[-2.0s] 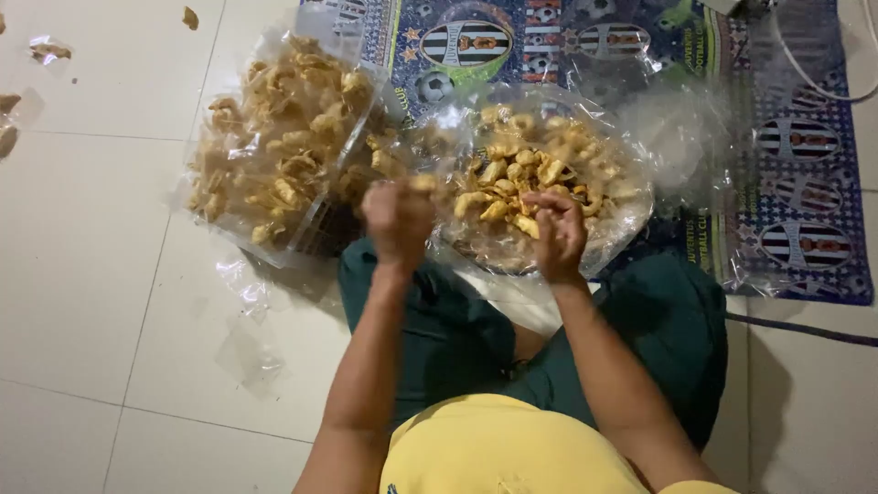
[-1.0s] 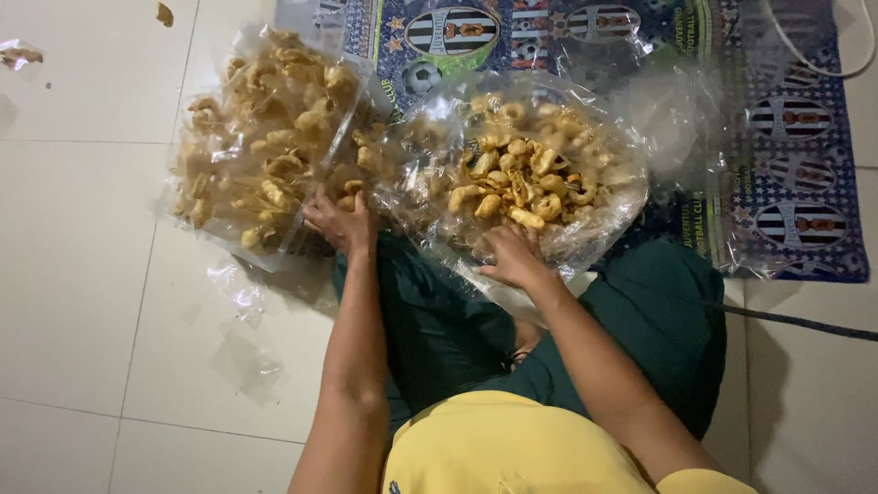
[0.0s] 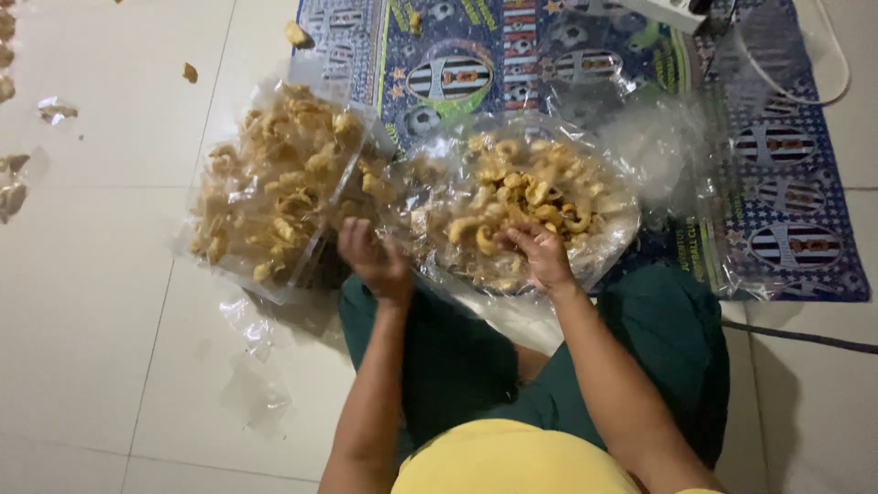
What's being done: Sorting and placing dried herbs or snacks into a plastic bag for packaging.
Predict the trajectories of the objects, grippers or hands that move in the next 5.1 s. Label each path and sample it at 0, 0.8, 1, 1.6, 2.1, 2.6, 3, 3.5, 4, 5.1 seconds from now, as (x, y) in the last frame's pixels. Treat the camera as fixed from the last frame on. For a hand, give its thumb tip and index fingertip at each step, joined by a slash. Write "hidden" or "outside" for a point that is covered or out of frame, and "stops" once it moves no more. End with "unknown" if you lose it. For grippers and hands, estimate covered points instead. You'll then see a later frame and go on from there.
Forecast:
small clear plastic bag: (477, 250) (489, 256) (492, 258) (487, 259) (478, 253) (474, 254) (481, 246) (478, 252) (471, 261) (418, 235)
left hand: (389, 235)/(366, 222) (487, 262)/(489, 257) (484, 265)/(480, 259) (488, 265)/(489, 265) (475, 255)/(478, 253) (473, 250)/(476, 243) (488, 248)/(487, 239) (453, 231)/(459, 242) (450, 229)/(464, 233) (387, 212)/(393, 210)
right hand: (507, 228)/(508, 224) (496, 258)/(498, 252) (504, 255)/(501, 252) (494, 262)/(493, 257) (490, 263)/(479, 251) (476, 276)/(473, 267) (475, 272)/(471, 254) (479, 260)/(475, 247) (456, 288)/(458, 279) (518, 258)/(535, 220)

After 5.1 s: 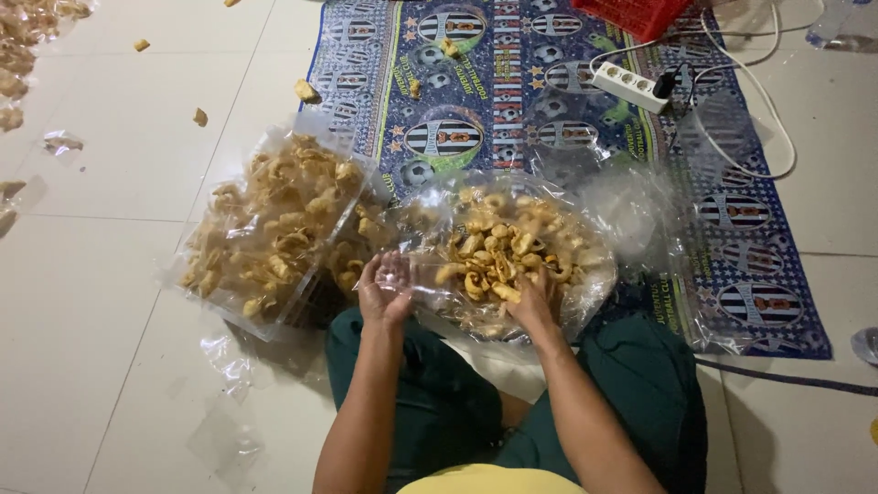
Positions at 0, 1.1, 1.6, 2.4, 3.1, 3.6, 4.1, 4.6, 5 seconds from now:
small clear plastic bag: (409, 279) (405, 277) (431, 281) (446, 297) (411, 277) (416, 280) (417, 282) (419, 279) (421, 271)
long fried snack piece: (506, 291) (507, 271) (464, 286) (429, 285) (403, 279) (412, 281) (414, 284) (418, 281) (414, 276)
left hand: (380, 255)/(386, 253) (372, 262)/(380, 266) (414, 266)/(425, 272) (435, 281)/(447, 284) (393, 266)/(395, 265) (401, 268)/(404, 268) (403, 271)/(408, 271) (406, 268)/(410, 266) (404, 263)/(412, 259)
right hand: (503, 305)/(520, 269) (516, 267)/(519, 262) (479, 291)/(481, 282) (459, 332)/(442, 305) (506, 301)/(508, 279) (496, 296)/(497, 285) (510, 281)/(506, 262) (504, 283)/(494, 270) (514, 263)/(522, 244)

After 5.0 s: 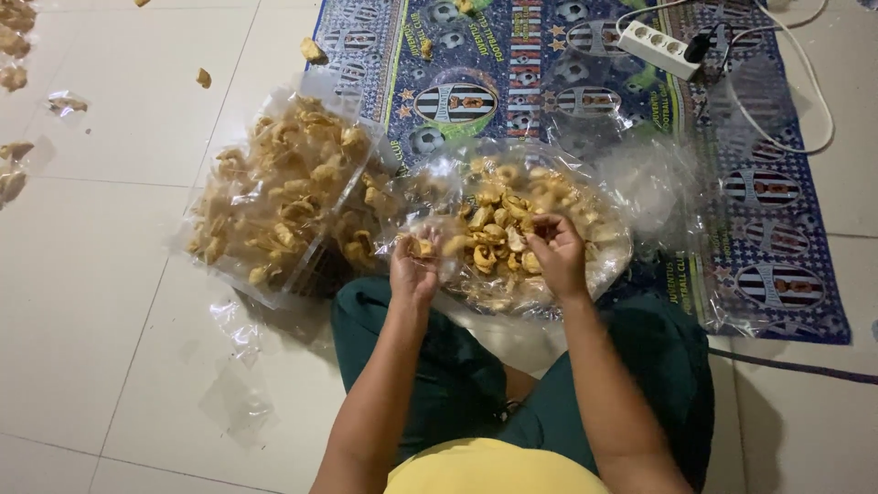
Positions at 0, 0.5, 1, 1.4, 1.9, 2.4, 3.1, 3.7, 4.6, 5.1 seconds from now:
small clear plastic bag: (429, 243) (432, 237) (452, 241) (451, 242) (444, 250) (453, 251) (456, 254) (332, 240) (369, 236) (366, 239)
golden fried snack piece: (528, 226) (498, 236) (475, 240) (456, 235) hidden hidden hidden hidden hidden hidden
left hand: (412, 234)/(420, 230) (401, 228)/(418, 221) (441, 237)/(448, 232) (451, 239)/(455, 238) (455, 237)/(465, 244) (491, 283)/(474, 241) (497, 288)/(498, 266) (312, 228)/(312, 220) (358, 235)/(346, 236) (358, 237)/(335, 226)
right hand: (527, 237)/(535, 217) (520, 250)/(514, 233) (486, 251)/(493, 247) (478, 254)/(473, 243) (463, 273)/(466, 268) (488, 259)/(493, 259) (497, 261)/(496, 256) (536, 239)/(533, 232) (517, 280)/(529, 250) (487, 300)/(483, 286)

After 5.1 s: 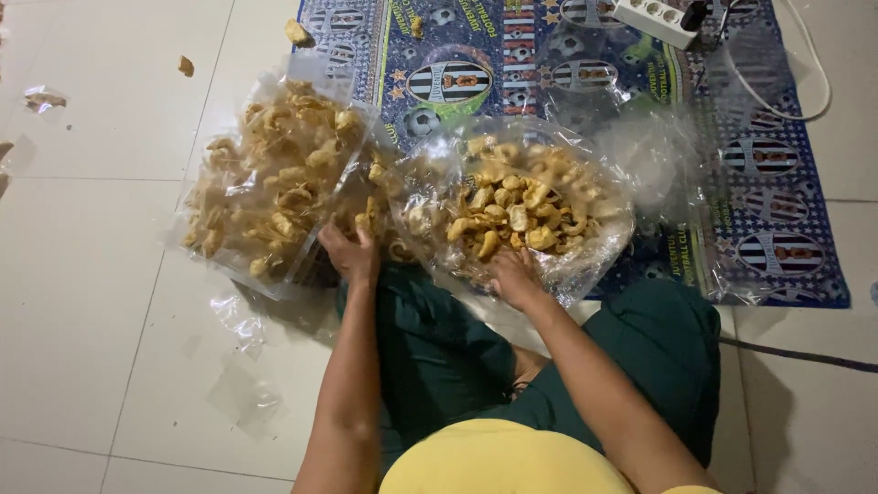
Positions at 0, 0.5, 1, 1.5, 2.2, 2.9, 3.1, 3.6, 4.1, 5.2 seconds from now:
bunch of empty clear plastic bags: hidden hidden (646, 176) (648, 179) (550, 168) (491, 210) (482, 215) (468, 221) (457, 225) (427, 228)
left hand: (356, 224)/(332, 213) (379, 222)/(351, 205) (385, 245)/(365, 223) (394, 246)/(375, 222) (441, 231)/(434, 206) (457, 242)/(450, 223) (449, 255)/(446, 222) (439, 264)/(435, 255) (435, 254)/(425, 264) (363, 214)/(355, 222)
right hand: (489, 282)/(485, 268) (537, 208)/(540, 201) (608, 181)/(661, 170) (635, 199)/(656, 182) (560, 166)/(559, 157) (569, 153)/(574, 148) (620, 162)/(640, 150) (629, 187)/(630, 188) (561, 189)/(564, 191) (489, 248)/(512, 212)

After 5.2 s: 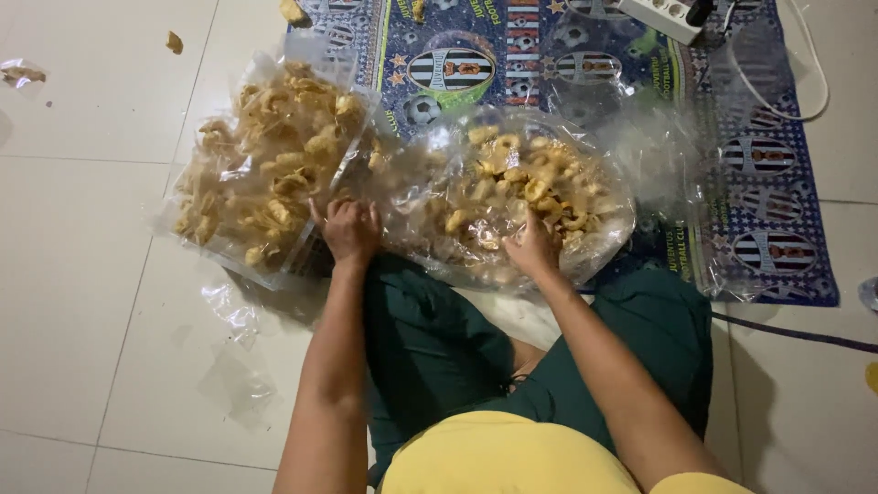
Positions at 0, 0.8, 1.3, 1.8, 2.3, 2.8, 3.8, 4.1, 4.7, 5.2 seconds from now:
bunch of empty clear plastic bags: (439, 220) (419, 214) (423, 202) (474, 216) (472, 224) (479, 233) (457, 226) (457, 226) hidden hidden
small clear plastic bag: hidden hidden hidden hidden hidden hidden (508, 269) (505, 267) (483, 223) (482, 224)
left hand: (374, 204)/(365, 211) (366, 216)/(360, 220) (382, 207)/(380, 203) (456, 231)/(453, 233) (448, 233)/(447, 227) (379, 214)/(364, 210) (496, 242)/(494, 256) (501, 233)/(501, 254) (422, 221)/(454, 228) (444, 222)/(441, 227)
right hand: (501, 242)/(525, 206) (465, 250)/(471, 217) (481, 260)/(485, 239) (512, 219)/(504, 219) (504, 230)/(506, 226) (514, 227)/(519, 221) (510, 245)/(499, 212) (512, 247)/(508, 224) (523, 226)/(532, 226) (517, 219)/(521, 215)

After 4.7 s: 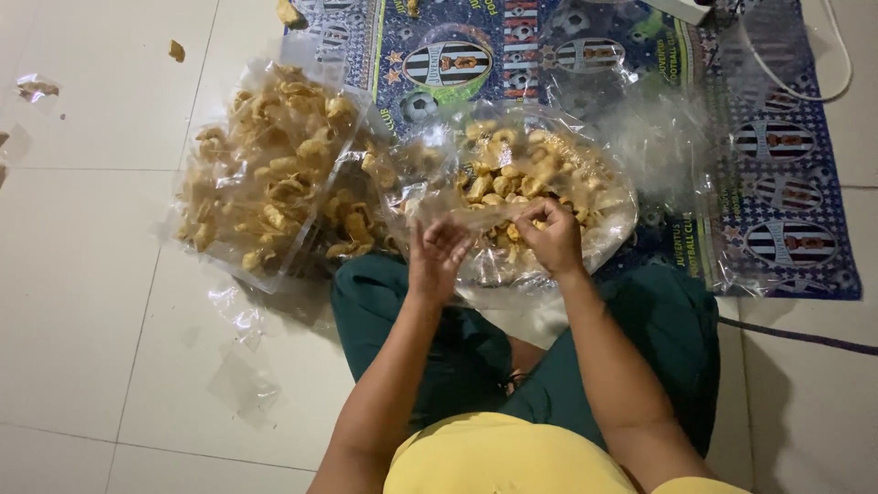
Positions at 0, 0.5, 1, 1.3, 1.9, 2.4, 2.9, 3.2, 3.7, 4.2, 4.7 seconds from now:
small clear plastic bag: (473, 220) (471, 221) (452, 233) (444, 240) (443, 242) (441, 237) (430, 233) (433, 233) (425, 236) (429, 233) (445, 238)
curled fried snack piece: hidden hidden hidden (536, 230) (536, 230) (536, 230) (536, 230) (538, 229) (527, 226) (482, 232) (451, 242)
left hand: (411, 219)/(444, 225) (433, 219)/(431, 225) (430, 216)/(414, 193) (406, 210)/(408, 186) (417, 210)/(419, 201) (404, 208)/(414, 206) (390, 208)/(398, 204) (397, 210)/(407, 206) (390, 211)/(404, 207) (394, 211)/(408, 209) (411, 213)/(428, 210)
right hand: (515, 222)/(524, 221) (505, 215)/(509, 210) (496, 219)/(491, 225) (480, 239)/(460, 229) (459, 266)/(459, 225) (466, 265)/(468, 228) (535, 209)/(536, 201) (534, 241)/(547, 222) (526, 236)/(545, 216) (485, 248)/(493, 209) (469, 248)/(470, 241)

